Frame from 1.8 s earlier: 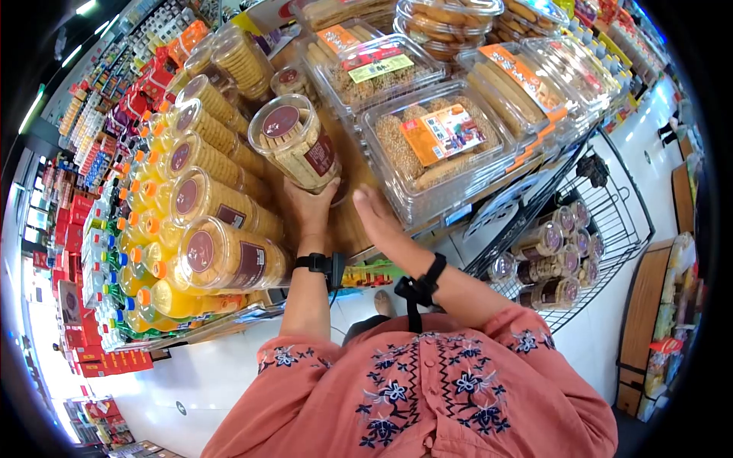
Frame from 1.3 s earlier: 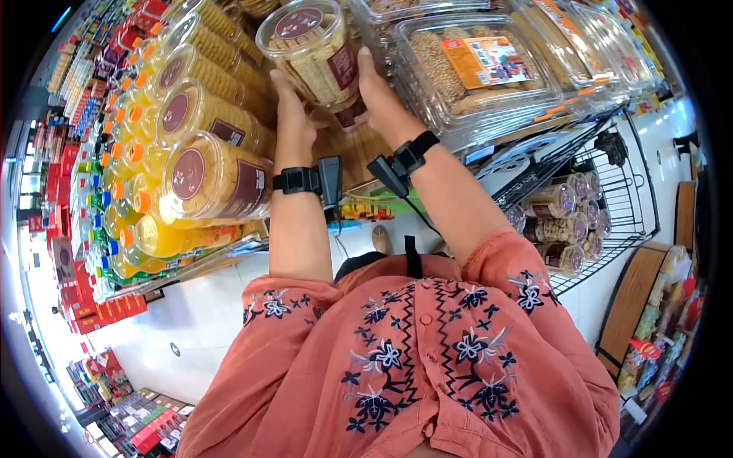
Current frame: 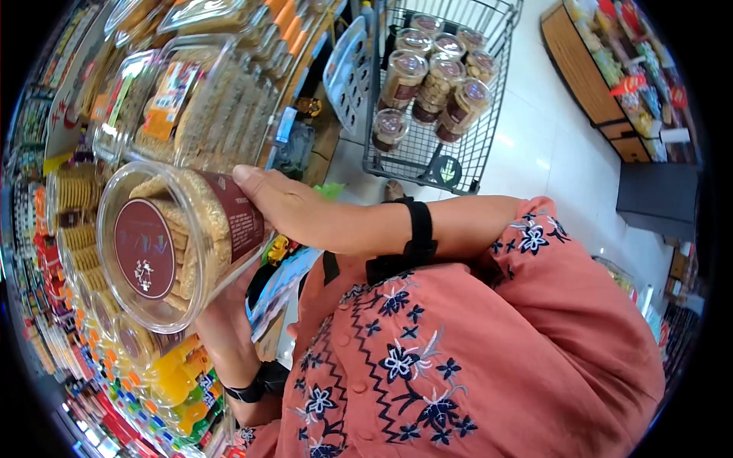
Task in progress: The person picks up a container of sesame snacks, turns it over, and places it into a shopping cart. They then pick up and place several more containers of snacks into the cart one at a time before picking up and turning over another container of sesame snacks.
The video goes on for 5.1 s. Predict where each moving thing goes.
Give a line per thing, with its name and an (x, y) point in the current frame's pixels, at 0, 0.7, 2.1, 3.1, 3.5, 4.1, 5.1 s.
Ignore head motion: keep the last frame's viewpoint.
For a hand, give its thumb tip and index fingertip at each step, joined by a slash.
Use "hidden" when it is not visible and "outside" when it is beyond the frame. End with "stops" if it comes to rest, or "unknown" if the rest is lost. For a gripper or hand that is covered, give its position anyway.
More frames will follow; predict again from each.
stacked pair of clear biscuit jars with maroon labels: (183, 238) (447, 81) (437, 106) (430, 108) stops
clear jar of round sesame cookies: (102, 171) (102, 171) (102, 171) (102, 171) (105, 167) (110, 181) (153, 212)
left hand: (183, 252)/(203, 214) (427, 75)/(437, 83) (422, 85)/(426, 98) (101, 199)/(109, 190) (100, 176)/(107, 178) (104, 186)/(112, 185) (141, 241)/(152, 219)
right hand: (238, 167)/(233, 203) (493, 90)/(468, 94) (442, 126)/(434, 131) (327, 149)/(323, 160) (341, 149)/(335, 158) (324, 149)/(323, 160) (189, 224)/(184, 196)

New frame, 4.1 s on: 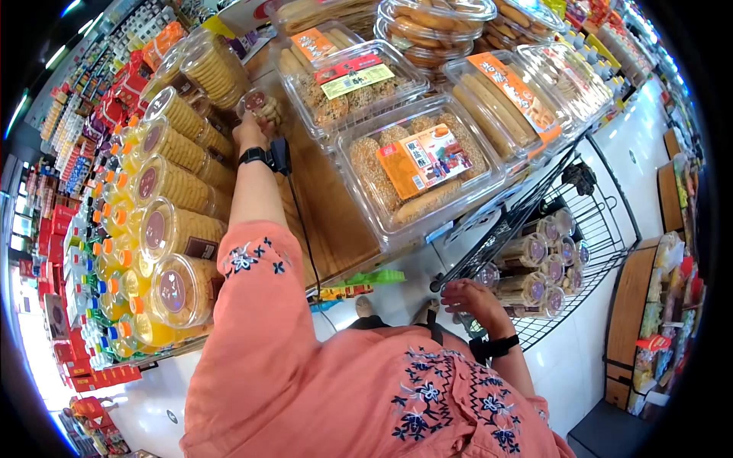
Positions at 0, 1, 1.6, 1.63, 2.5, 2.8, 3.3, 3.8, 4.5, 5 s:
clear jar of round sesame cookies: (261, 112) (288, 192) (295, 200) (295, 200) (289, 281) (302, 292) (340, 298) (387, 247) (491, 222) (536, 224)
left hand: (250, 107)/(256, 114) (247, 196)/(268, 185) (261, 211)/(282, 197) (259, 212)/(280, 198) (266, 316)/(257, 251) (256, 323)/(284, 260) (268, 317)/(326, 265) (324, 269)/(367, 228) (433, 259)/(432, 207) (506, 273)/(497, 218)
right hand: (460, 286)/(449, 288) (311, 237)/(322, 206) (305, 232)/(324, 189) (304, 234)/(325, 191) (312, 320)/(322, 261) (354, 324)/(356, 263) (400, 351)/(400, 261) (448, 317)/(446, 244) (538, 275)/(517, 226) (570, 249)/(548, 217)

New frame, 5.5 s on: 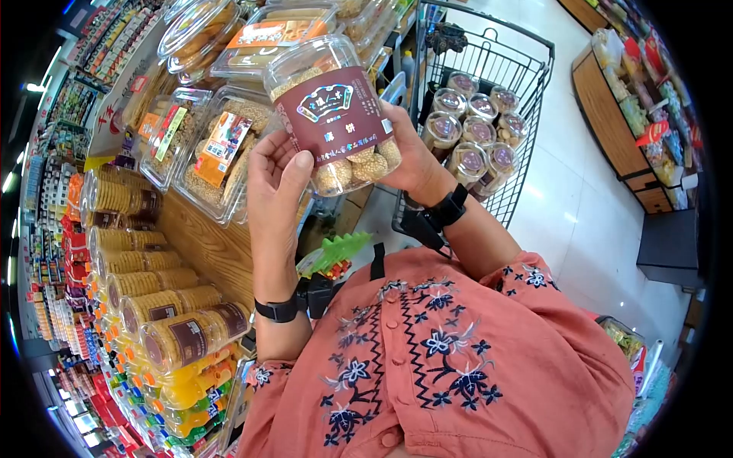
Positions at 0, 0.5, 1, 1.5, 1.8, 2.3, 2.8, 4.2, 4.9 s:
clear jar of round sesame cookies: (332, 114) (342, 116) (345, 128) (353, 134) (357, 135) (364, 137) (363, 146) (367, 142) (342, 174)
left hand: (304, 150)/(287, 132) (330, 146)/(311, 123) (342, 156)/(314, 132) (337, 151)/(324, 136) (343, 144)/(329, 133) (343, 151)/(338, 138) (324, 149)/(338, 135) (330, 138)/(339, 127) (300, 183)/(313, 160)
right hand: (384, 95)/(338, 103) (388, 103)/(349, 107) (381, 135)/(361, 114) (389, 157)/(366, 125) (394, 158)/(372, 117) (398, 166)/(382, 115) (396, 149)/(394, 133) (390, 150)/(387, 135) (365, 184)/(367, 160)

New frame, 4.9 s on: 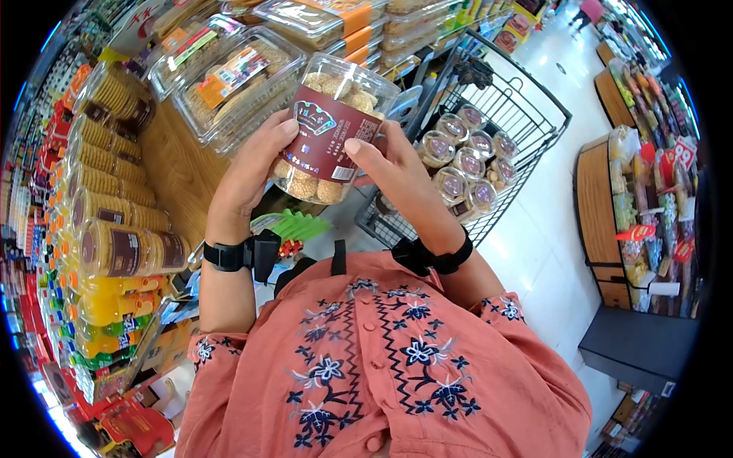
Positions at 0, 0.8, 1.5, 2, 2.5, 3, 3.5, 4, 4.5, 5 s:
clear jar of round sesame cookies: (332, 129) (208, 204) (161, 191) (178, 175) (191, 167) (191, 163) (191, 160) (197, 173) stops
left hand: (292, 119)/(310, 111) (169, 216)/(193, 195) (138, 209)/(155, 187) (166, 197)/(169, 186) (193, 194)/(178, 180) (204, 185)/(178, 174) (204, 187)/(190, 181) (269, 202)/(271, 204) (325, 184)/(324, 180) (346, 183)/(343, 181)
right hand: (350, 141)/(359, 128) (212, 217)/(234, 189) (159, 212)/(172, 171) (185, 199)/(191, 151) (208, 193)/(208, 148) (210, 185)/(215, 149) (221, 208)/(226, 194) (313, 204)/(320, 201) (467, 212)/(476, 210) (450, 194)/(472, 182)

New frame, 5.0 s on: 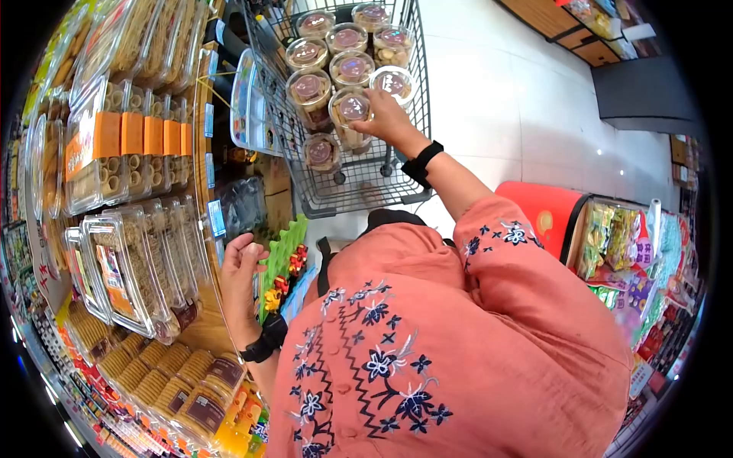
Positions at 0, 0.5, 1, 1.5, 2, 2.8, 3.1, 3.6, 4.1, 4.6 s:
clear jar of sesame brittle slices: (323, 152) (323, 152) (323, 152) (323, 152) (323, 152) (314, 155) (313, 157) (314, 169) (232, 221) (181, 318)
left hand: (252, 244)/(252, 235) (250, 250)/(251, 243) (257, 250)/(258, 244) (257, 247)/(259, 242) (255, 250)/(258, 244) (275, 260)/(279, 259) (270, 258)/(276, 257) (259, 224)/(270, 222) (203, 225)/(239, 190) (171, 301)/(187, 265)
right hand: (355, 125)/(366, 91) (345, 129)/(351, 92) (341, 129)/(346, 91) (339, 132)/(344, 92) (337, 126)/(336, 89) (317, 172)/(306, 136) (317, 171)/(304, 137) (326, 185)/(302, 136) (253, 284)/(154, 224) (230, 392)/(116, 372)

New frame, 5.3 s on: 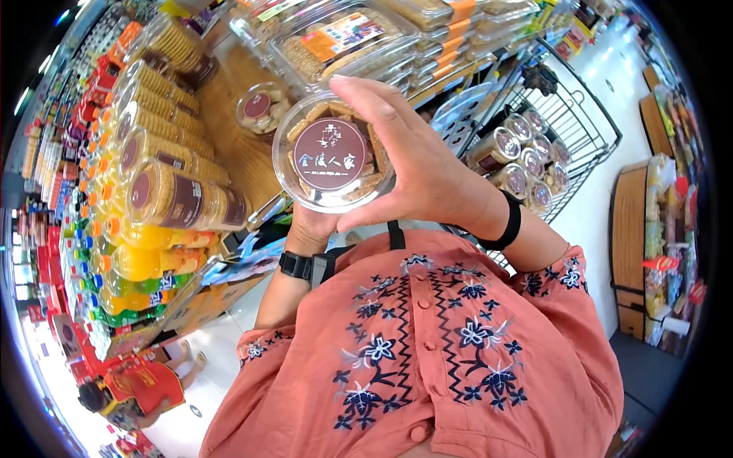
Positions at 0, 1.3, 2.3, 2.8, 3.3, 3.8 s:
clear jar of sesame brittle slices: (333, 153) (266, 161) (253, 150) (270, 122) (252, 118) (251, 95)
left hand: (302, 144)/(346, 129) (243, 145)/(279, 122) (231, 175)/(262, 145) (246, 150)/(281, 126) (214, 154)/(261, 126) (207, 137)/(258, 109)
right hand: (348, 221)/(339, 84) (281, 205)/(248, 105) (248, 172)/(238, 89) (275, 144)/(276, 59) (251, 77)/(267, 36) (261, 24)/(256, 30)

